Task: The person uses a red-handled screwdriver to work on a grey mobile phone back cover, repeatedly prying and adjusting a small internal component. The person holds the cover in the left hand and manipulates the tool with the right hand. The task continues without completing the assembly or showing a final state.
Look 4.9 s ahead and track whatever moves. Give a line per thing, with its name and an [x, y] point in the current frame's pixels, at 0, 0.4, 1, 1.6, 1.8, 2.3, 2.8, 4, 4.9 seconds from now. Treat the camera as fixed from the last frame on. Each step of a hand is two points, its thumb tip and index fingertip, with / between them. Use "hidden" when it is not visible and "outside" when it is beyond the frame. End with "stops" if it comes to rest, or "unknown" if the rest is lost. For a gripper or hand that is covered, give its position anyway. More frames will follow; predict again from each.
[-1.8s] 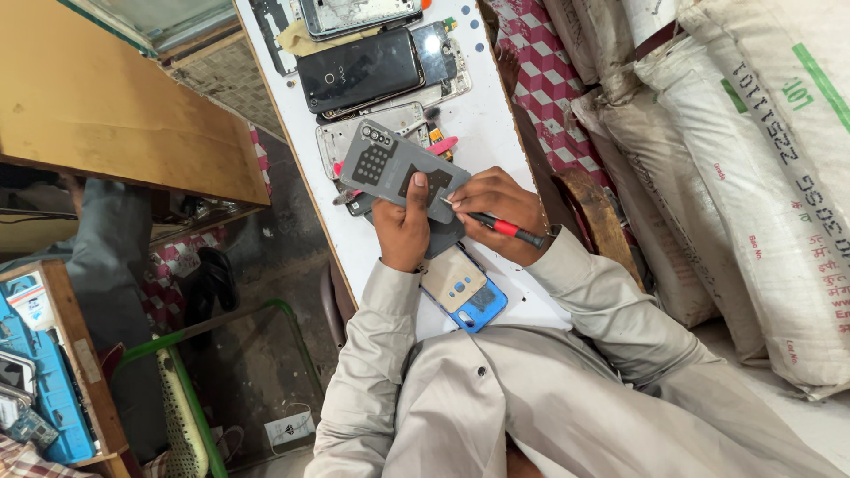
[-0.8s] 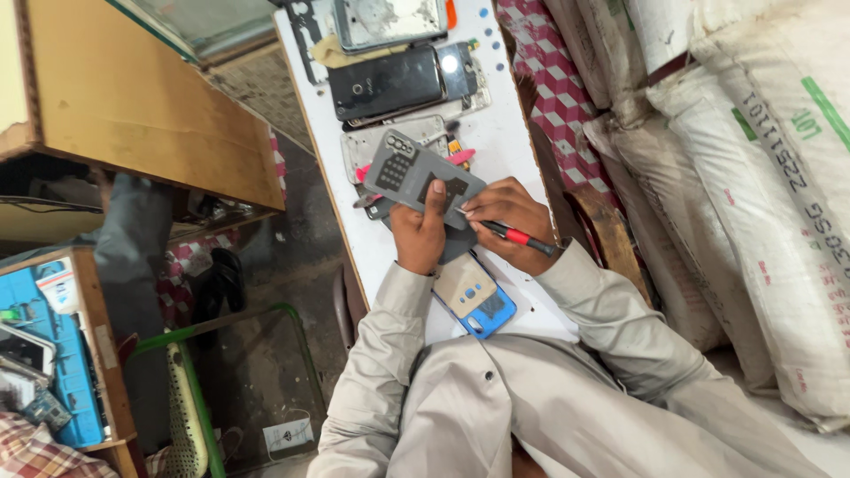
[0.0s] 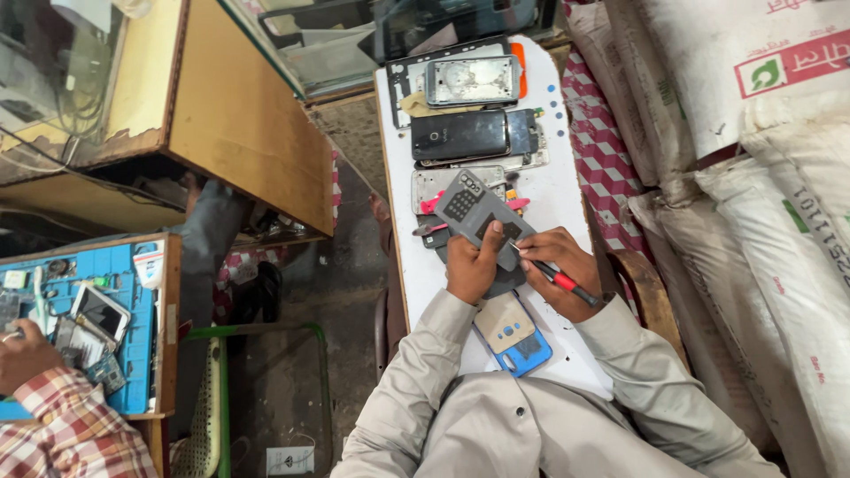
red-handled screwdriver: [560, 279] [562, 282] [554, 286] [546, 292] [547, 292] [541, 286] [541, 288] [543, 287] [558, 274]
right hand: [524, 260]/[525, 249] [523, 266]/[524, 255] [520, 268]/[519, 260] [517, 273]/[514, 258] [519, 268]/[517, 256] [511, 272]/[508, 257] [512, 275]/[507, 262] [514, 275]/[507, 261] [531, 252]/[528, 242]

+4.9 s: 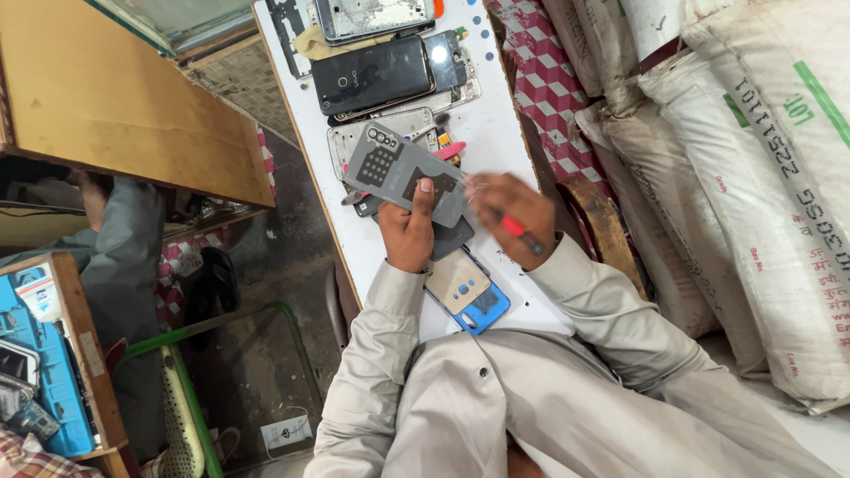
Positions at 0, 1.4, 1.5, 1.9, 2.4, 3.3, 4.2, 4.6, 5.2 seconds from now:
grey phone back cover: [406, 174] [434, 187] [436, 188] [448, 192] [452, 181] [459, 169] [466, 166] [469, 167] [455, 170]
red-handled screwdriver: [510, 224] [509, 233] [509, 232] [515, 220] [516, 213] stops
left hand: [426, 184]/[434, 192] [445, 189]/[456, 171] [452, 192]/[459, 175] [470, 201]/[475, 189] [474, 201]/[475, 186] [475, 202]/[476, 185] [477, 203]/[483, 195] [477, 205]/[482, 192] [474, 202]/[471, 186]
right hand: [478, 205]/[473, 195] [474, 216]/[479, 190] [474, 217]/[480, 191] [481, 207]/[491, 187] [487, 196]/[495, 184] stops

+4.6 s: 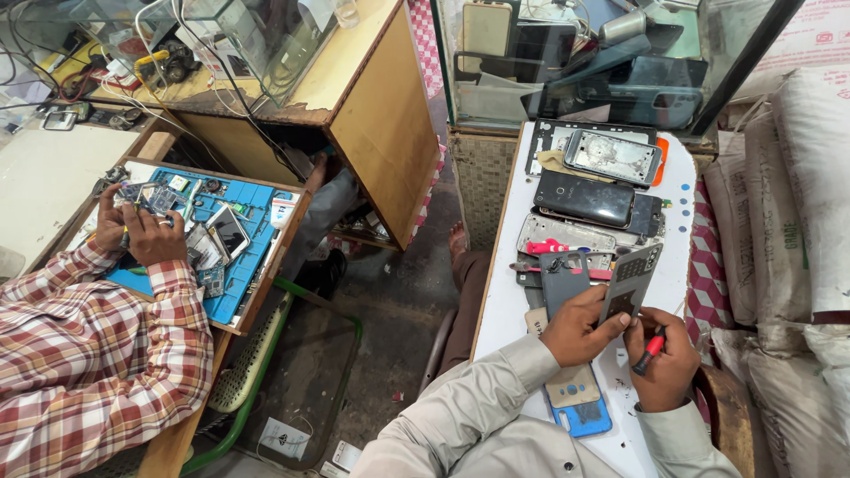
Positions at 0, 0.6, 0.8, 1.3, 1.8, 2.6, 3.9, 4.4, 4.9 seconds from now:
grey phone back cover: [628, 288] [616, 284] [616, 283] [618, 287] [615, 284] [617, 285] [616, 284] [617, 285] [608, 277]
left hand: [624, 319]/[629, 312] [623, 315]/[623, 303] [621, 315]/[622, 307] [622, 314]/[624, 307] [622, 310]/[622, 300] [622, 310]/[624, 301] [624, 311]/[623, 304] [623, 308]/[622, 303] [614, 297]/[626, 291]

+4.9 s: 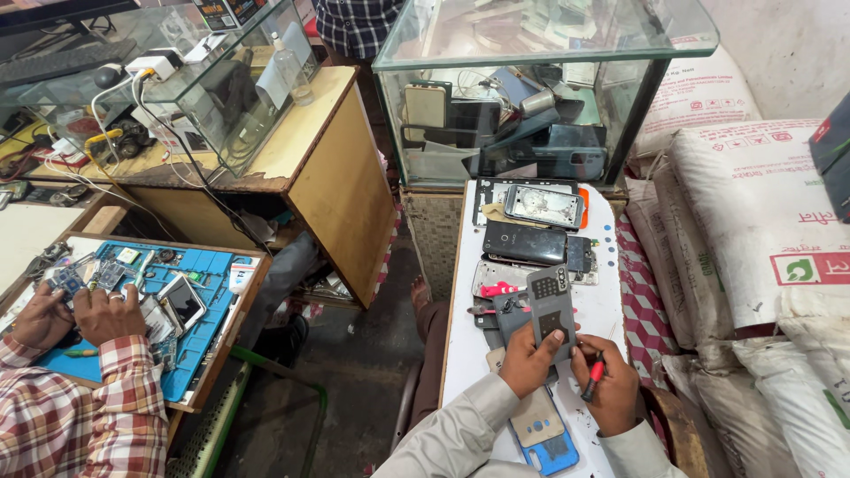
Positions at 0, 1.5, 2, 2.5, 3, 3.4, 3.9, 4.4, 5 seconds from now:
grey phone back cover: [552, 313] [575, 313] [569, 314] [565, 317] [552, 324] [549, 329] [551, 325] [541, 312] [534, 292]
red-handled screwdriver: [598, 369] [617, 369] [611, 369] [610, 369] [597, 371] [591, 375] [594, 376] [629, 391] [608, 371]
left hand: [560, 332]/[569, 325] [551, 334]/[549, 307] [392, 415]/[402, 358] [505, 314]/[499, 275] [559, 333]/[574, 314] [557, 335]/[571, 320] [555, 332]/[565, 318] [547, 325]/[555, 311] [545, 319]/[544, 303]
right hand: [575, 353]/[582, 337] [590, 348]/[596, 343] [586, 345]/[590, 341] [586, 349]/[589, 343] [575, 352]/[583, 339] [565, 359]/[578, 341] [577, 357]/[580, 346] [619, 368]/[591, 348] [581, 357]/[585, 342]

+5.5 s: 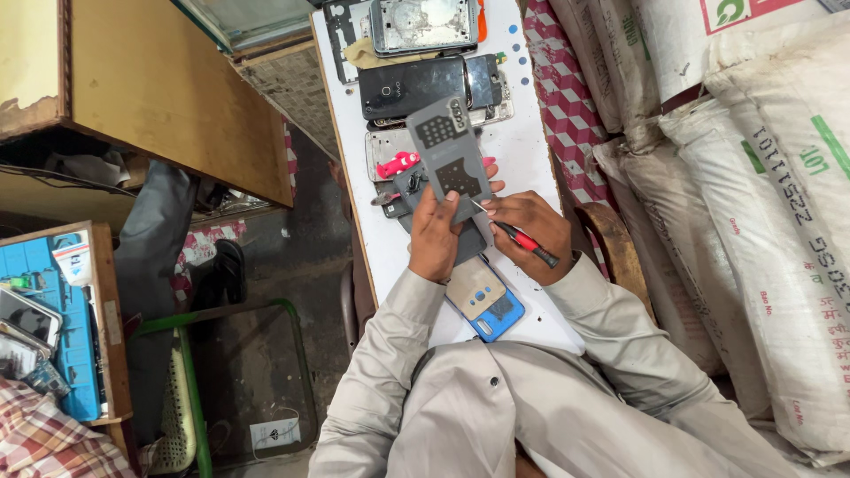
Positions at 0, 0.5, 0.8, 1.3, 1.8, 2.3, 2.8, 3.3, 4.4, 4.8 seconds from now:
grey phone back cover: [450, 161] [456, 164] [461, 173] [462, 176] [463, 171] [464, 172] [463, 169] [464, 171] [440, 164] [443, 165]
red-handled screwdriver: [522, 239] [523, 248] [522, 251] [511, 260] [511, 257] [510, 261] [510, 258] [510, 258] [523, 253] [521, 250]
left hand: [452, 191]/[467, 162] [465, 193]/[473, 166] [470, 202]/[476, 174] [470, 203]/[478, 180] [470, 200]/[480, 179] [472, 200]/[483, 180] [472, 198]/[483, 179] [472, 199]/[484, 178] [457, 198]/[462, 172] [460, 197]/[464, 170]

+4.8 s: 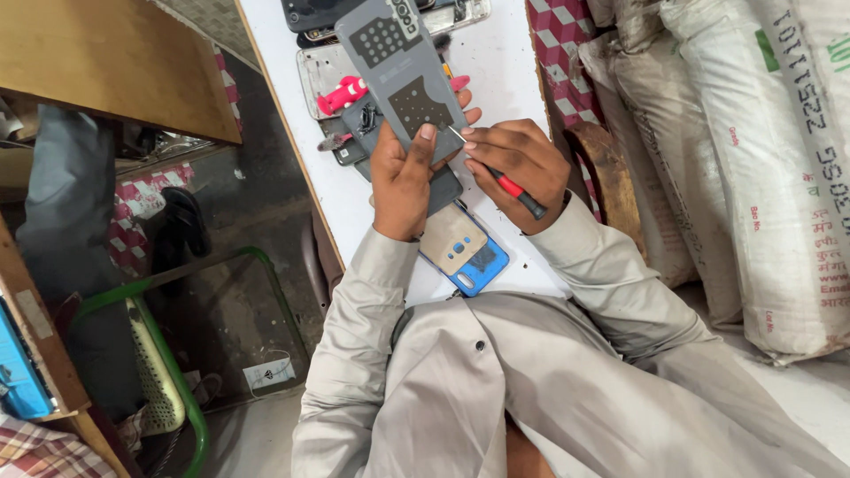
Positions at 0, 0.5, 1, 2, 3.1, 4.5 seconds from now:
left hand: [427, 122]/[432, 84] [429, 120]/[439, 90] [431, 123]/[440, 92] [429, 127]/[436, 96] [433, 137]/[437, 114] [436, 135]/[445, 113]

